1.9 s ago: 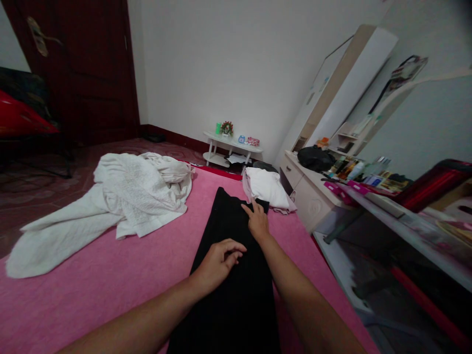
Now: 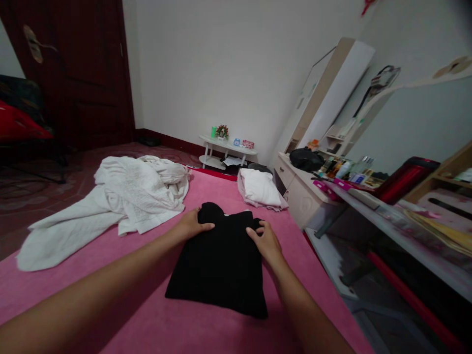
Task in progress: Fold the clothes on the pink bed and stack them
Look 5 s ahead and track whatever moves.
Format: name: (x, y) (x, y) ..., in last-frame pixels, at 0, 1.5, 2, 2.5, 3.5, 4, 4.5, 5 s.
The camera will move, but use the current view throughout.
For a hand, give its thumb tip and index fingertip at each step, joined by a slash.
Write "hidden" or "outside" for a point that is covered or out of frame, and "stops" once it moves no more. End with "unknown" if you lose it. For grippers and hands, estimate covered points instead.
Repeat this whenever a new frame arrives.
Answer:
black top with white lining: (221, 263) (259, 242) (252, 247) (248, 214) (236, 225) (231, 226) (241, 221) (258, 214)
left hand: (213, 226)/(204, 208) (236, 213)/(224, 206) (245, 204)/(241, 192) (216, 216)/(225, 212) (220, 201)/(215, 202) (211, 224)/(204, 210) (256, 288)/(263, 254) (219, 232)/(227, 232)
right hand: (249, 229)/(256, 225) (287, 221)/(294, 219) (273, 226)/(274, 222) (279, 230)/(279, 221) (262, 224)/(258, 225) unknown

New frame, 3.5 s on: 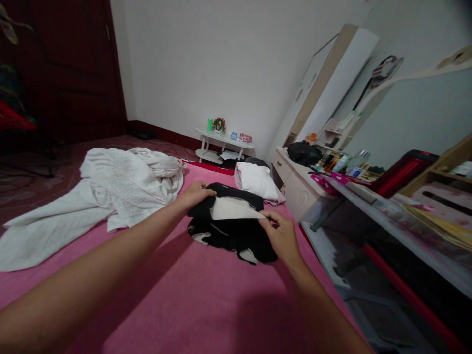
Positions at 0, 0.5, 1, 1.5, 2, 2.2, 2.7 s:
black top with white lining: (232, 221) (227, 222) (237, 216) (254, 205) (257, 165) (255, 168) (252, 167)
left hand: (215, 196)/(210, 197) (206, 220)/(199, 205) (252, 285)/(260, 250) (215, 228)/(223, 228) (218, 226)/(225, 227) stops

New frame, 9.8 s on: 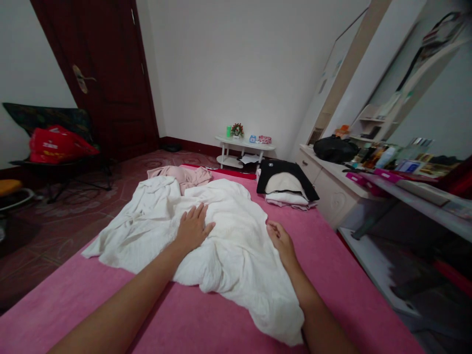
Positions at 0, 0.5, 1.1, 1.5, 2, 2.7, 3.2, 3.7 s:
white textured long-sleeve blouse: (221, 241) (221, 241) (221, 241) (221, 241) (223, 244) (210, 267) (202, 277) (200, 294)
left hand: (212, 224)/(207, 208) (212, 223)/(207, 208) (212, 223)/(207, 209) (212, 223)/(207, 209) (210, 219)/(209, 210) (166, 198)/(166, 190) (205, 226)/(211, 216) (251, 266)/(255, 262)
right hand: (269, 228)/(268, 224) (262, 236)/(260, 230) stops

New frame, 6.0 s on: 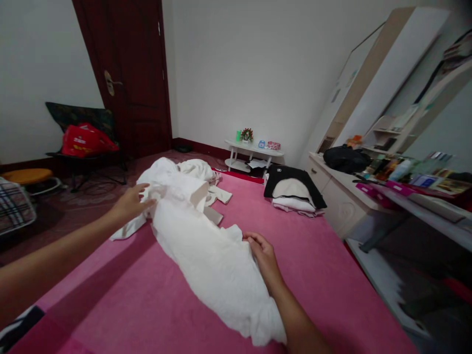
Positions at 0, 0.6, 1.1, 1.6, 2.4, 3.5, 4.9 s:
white textured long-sleeve blouse: (208, 256) (200, 253) (254, 244) (254, 240) (253, 234) (247, 221) (240, 242)
right hand: (249, 238)/(245, 234) (241, 317)/(239, 280) unknown

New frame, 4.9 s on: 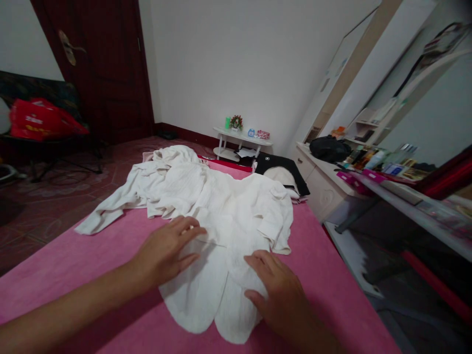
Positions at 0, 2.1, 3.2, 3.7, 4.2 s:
white textured long-sleeve blouse: (225, 231) (228, 244) (232, 236) (228, 234) (224, 233)
left hand: (195, 256)/(205, 239) (224, 214)/(224, 202) (222, 211)/(223, 200) (222, 204)/(223, 194) (215, 197)/(215, 186)
right hand: (254, 293)/(244, 267) (282, 221)/(282, 212) (256, 192)/(255, 191) unknown

